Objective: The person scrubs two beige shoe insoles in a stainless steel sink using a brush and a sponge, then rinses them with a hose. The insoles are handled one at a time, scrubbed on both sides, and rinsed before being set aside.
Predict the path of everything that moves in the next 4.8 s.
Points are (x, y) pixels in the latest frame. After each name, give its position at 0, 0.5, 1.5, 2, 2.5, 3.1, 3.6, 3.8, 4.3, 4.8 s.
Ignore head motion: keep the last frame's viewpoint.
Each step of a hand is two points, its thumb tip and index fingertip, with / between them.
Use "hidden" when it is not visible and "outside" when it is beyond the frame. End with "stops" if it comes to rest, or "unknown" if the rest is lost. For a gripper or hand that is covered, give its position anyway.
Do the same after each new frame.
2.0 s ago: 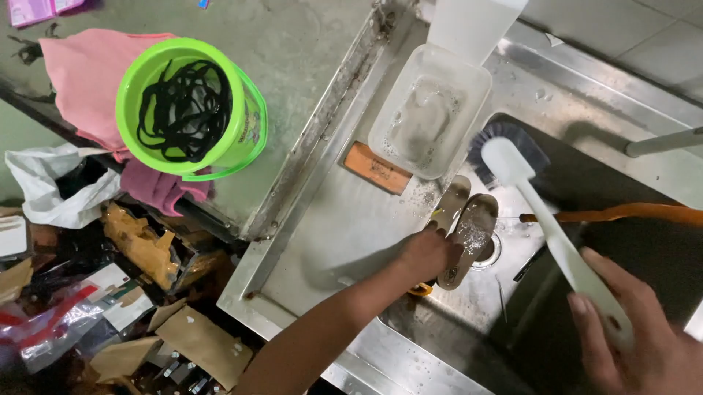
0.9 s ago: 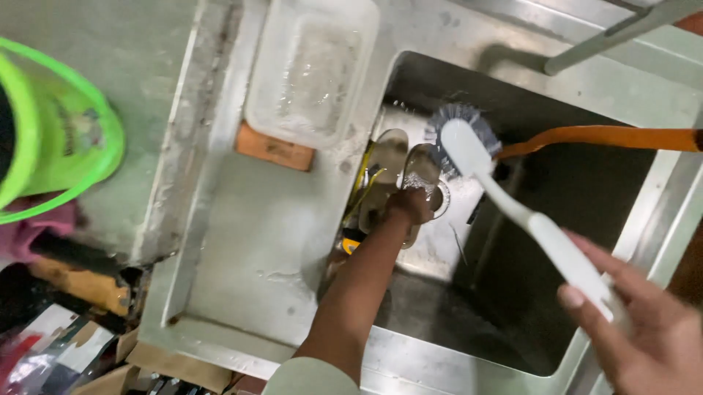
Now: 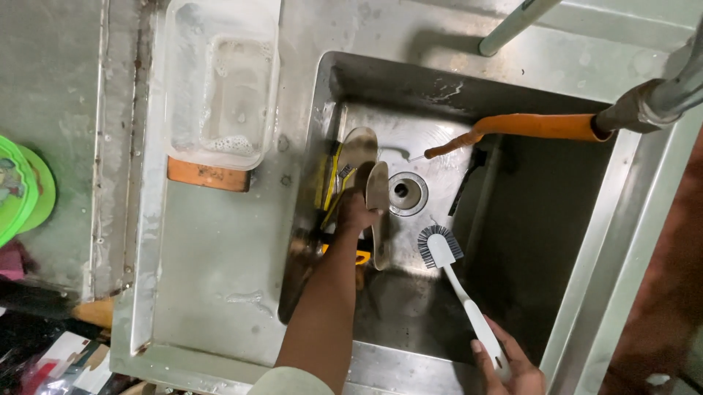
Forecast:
white long-handled dish brush: (464, 298) (421, 253) (407, 233) (409, 229) (406, 224) (394, 187) (393, 190) (403, 235) (409, 232) (459, 256)
left hand: (381, 212)/(366, 202) (370, 219)/(366, 164) (376, 219)/(368, 164) (374, 219)/(368, 164) (373, 217)/(367, 162) (372, 215)/(367, 161) (370, 214)/(365, 164) (372, 215)/(367, 161) (377, 217)/(369, 160) (375, 169)/(372, 148)
right hand: (475, 344)/(485, 320) (436, 278)/(435, 262) (418, 262)/(411, 232) (415, 253)/(417, 224) (417, 239)/(408, 217) (411, 210)/(402, 189) (411, 214)/(403, 188) (420, 259)/(409, 233) (423, 249)/(414, 227) (464, 288)/(467, 275)

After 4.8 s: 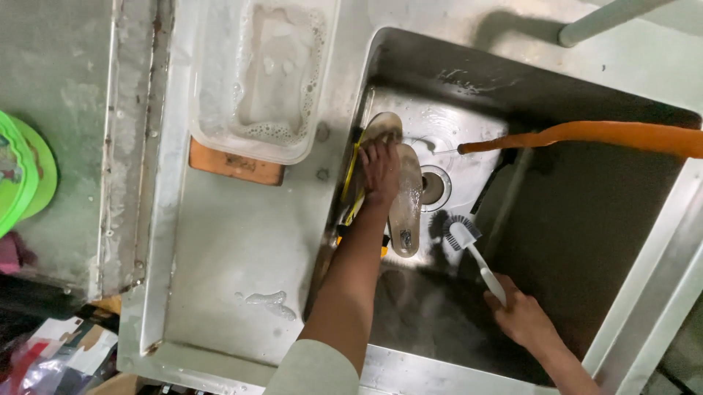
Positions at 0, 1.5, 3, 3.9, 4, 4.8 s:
white long-handled dish brush: (479, 258) (470, 198) (438, 231) stops
beige shoe insole: (405, 200) (263, 271) (264, 260) (254, 240) (260, 241) (281, 235)
orange wooden scrub brush: (235, 165) (235, 165) (304, 146) (285, 263) (285, 258) (271, 260)
left hand: (395, 160)/(394, 138) (205, 247)/(192, 236) (285, 329)/(260, 289) (284, 299)/(260, 261) (290, 297)/(264, 257) (300, 313)/(290, 266)
right hand: (488, 294)/(490, 279) (421, 231)/(421, 217) (299, 173)/(291, 146) (285, 283)/(268, 260) (274, 269)/(259, 243) (262, 260)/(249, 233)

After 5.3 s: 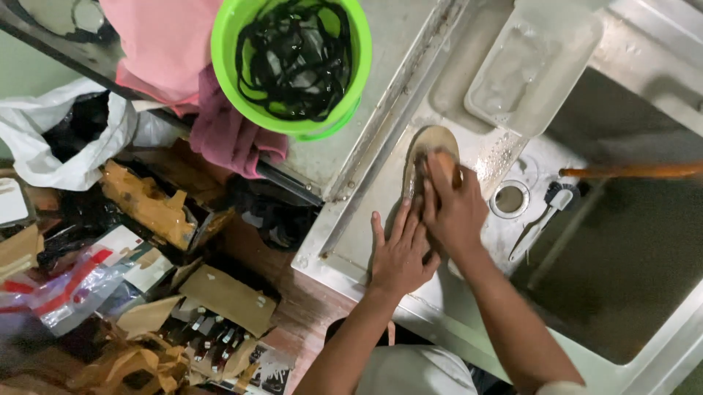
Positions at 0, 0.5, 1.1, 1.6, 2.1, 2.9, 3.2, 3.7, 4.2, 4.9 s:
orange wooden scrub brush: (443, 176) (451, 141) (451, 204) (435, 154) (422, 132) (453, 135) (450, 148) (436, 147) (445, 213) (447, 213)
left hand: (433, 255)/(425, 219) (436, 249)/(427, 209) (429, 254)/(425, 211) (430, 249)/(423, 216) (429, 248)/(420, 219) (435, 243)/(423, 205) (433, 246)/(424, 207) (432, 247)/(419, 214) (432, 251)/(422, 211) (409, 271)/(402, 247)
right hand: (427, 182)/(429, 158) (436, 156)/(442, 131) (439, 204)/(442, 179) (424, 167)/(426, 139) (413, 147)/(413, 120) (438, 150)/(445, 124) (436, 162)/(442, 135) (425, 164)/(428, 141) (428, 208)/(427, 184) (432, 234)/(436, 200)

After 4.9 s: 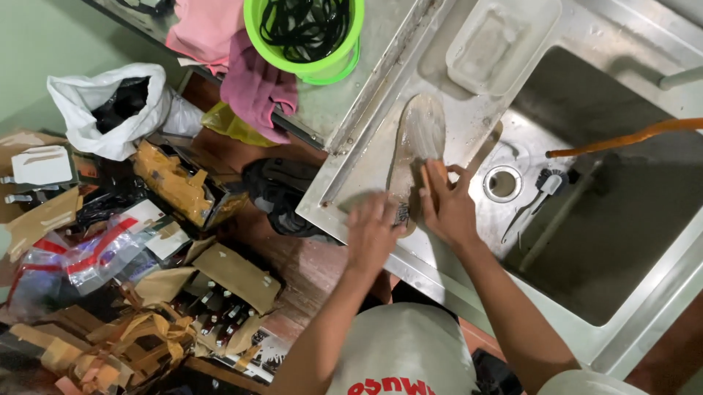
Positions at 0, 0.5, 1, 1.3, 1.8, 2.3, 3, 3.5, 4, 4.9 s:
beige shoe insole: (413, 165) (408, 176) (414, 159) (410, 177) (409, 168) (420, 174) (423, 169) (417, 168) (418, 178) (413, 167)
orange wooden scrub brush: (437, 181) (418, 134) (415, 176) (417, 121) (413, 128) (419, 179) (428, 183) (436, 142) (443, 130) (439, 151)
left hand: (401, 233)/(396, 210) (403, 255)/(408, 230) (394, 247)/(405, 235) (396, 248)/(409, 233) (394, 249)/(410, 233) (395, 253)/(408, 245) (409, 237)/(406, 226) (408, 234)/(407, 224) (408, 231)/(407, 224) (409, 237)/(407, 224)
right hand: (422, 195)/(426, 165) (404, 151)/(401, 127) (401, 187)/(396, 168) (399, 134)/(396, 111) (397, 147)/(396, 125) (406, 180)/(406, 160) (412, 183)/(414, 160) (420, 155)/(426, 131) (427, 138)/(434, 115) (425, 161)/(431, 139)

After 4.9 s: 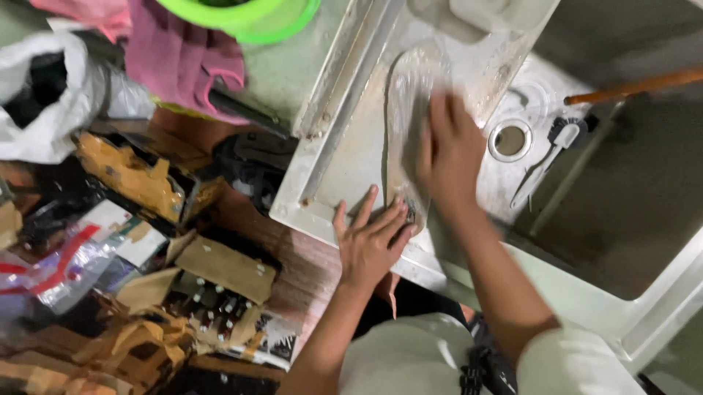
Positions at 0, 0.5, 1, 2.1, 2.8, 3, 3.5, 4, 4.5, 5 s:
beige shoe insole: (411, 140) (412, 148) (415, 142) (415, 140) (415, 160) (417, 152) (414, 152) (411, 153) (410, 150) (410, 147)
orange wooden scrub brush: (444, 118) (441, 197) (413, 172) (414, 165) (429, 62) (425, 177) (428, 135) (441, 75) (438, 126) (548, 229)
left hand: (413, 228)/(409, 214) (407, 230)/(407, 211) (408, 229)/(387, 227) (403, 228)/(389, 226) (412, 226)/(392, 226) (415, 231)/(390, 230) (415, 232)/(392, 233) (411, 228)/(393, 222) (416, 231)/(393, 233) (429, 221)/(411, 181)
right hand: (426, 133)/(432, 103) (425, 189)/(424, 163) (389, 167)/(387, 137) (394, 163)/(394, 129) (405, 84)/(410, 44) (406, 169)/(407, 139) (407, 135)/(409, 107) (419, 88)/(430, 54) (420, 135)/(430, 102) (550, 221)/(561, 196)

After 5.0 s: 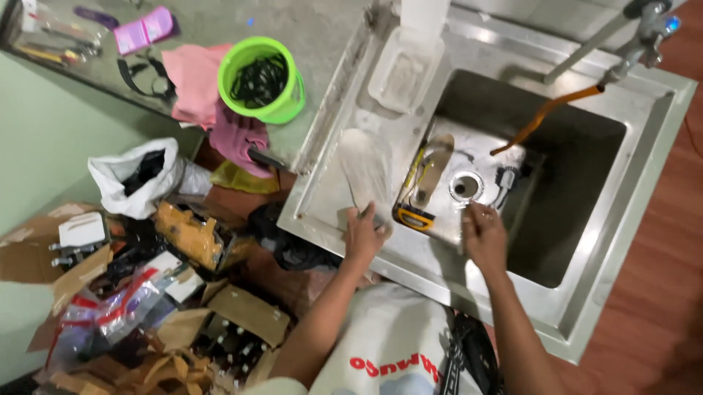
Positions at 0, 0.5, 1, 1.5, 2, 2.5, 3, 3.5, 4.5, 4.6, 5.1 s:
beige shoe insole: (368, 181) (371, 191) (356, 200) (360, 200) (364, 205) (361, 207) (363, 201) (364, 205) (358, 168) (357, 163) (356, 160)
orange wooden scrub brush: (466, 228) (523, 268) (466, 243) (372, 193) (370, 155) (362, 183) (374, 160) (374, 141) (355, 169) (357, 177) (360, 143)
left hand: (386, 232)/(372, 205) (363, 186)/(374, 159) (337, 200)/(332, 202) (362, 237)/(354, 193) (366, 234)/(357, 198) (364, 236)/(356, 197) (368, 233)/(357, 194) (371, 233)/(356, 191) (365, 229)/(346, 197) (359, 222)/(346, 201) (362, 215)/(353, 189)
right hand: (464, 222)/(470, 204) (527, 255)/(535, 241) (466, 235)/(467, 220) (361, 194)/(364, 176) (361, 156)/(362, 142) (354, 175)/(354, 159) (366, 155)/(370, 144) (368, 139)/(372, 128) (345, 166)/(346, 151) (349, 179)/(348, 159) (350, 154)/(343, 133)

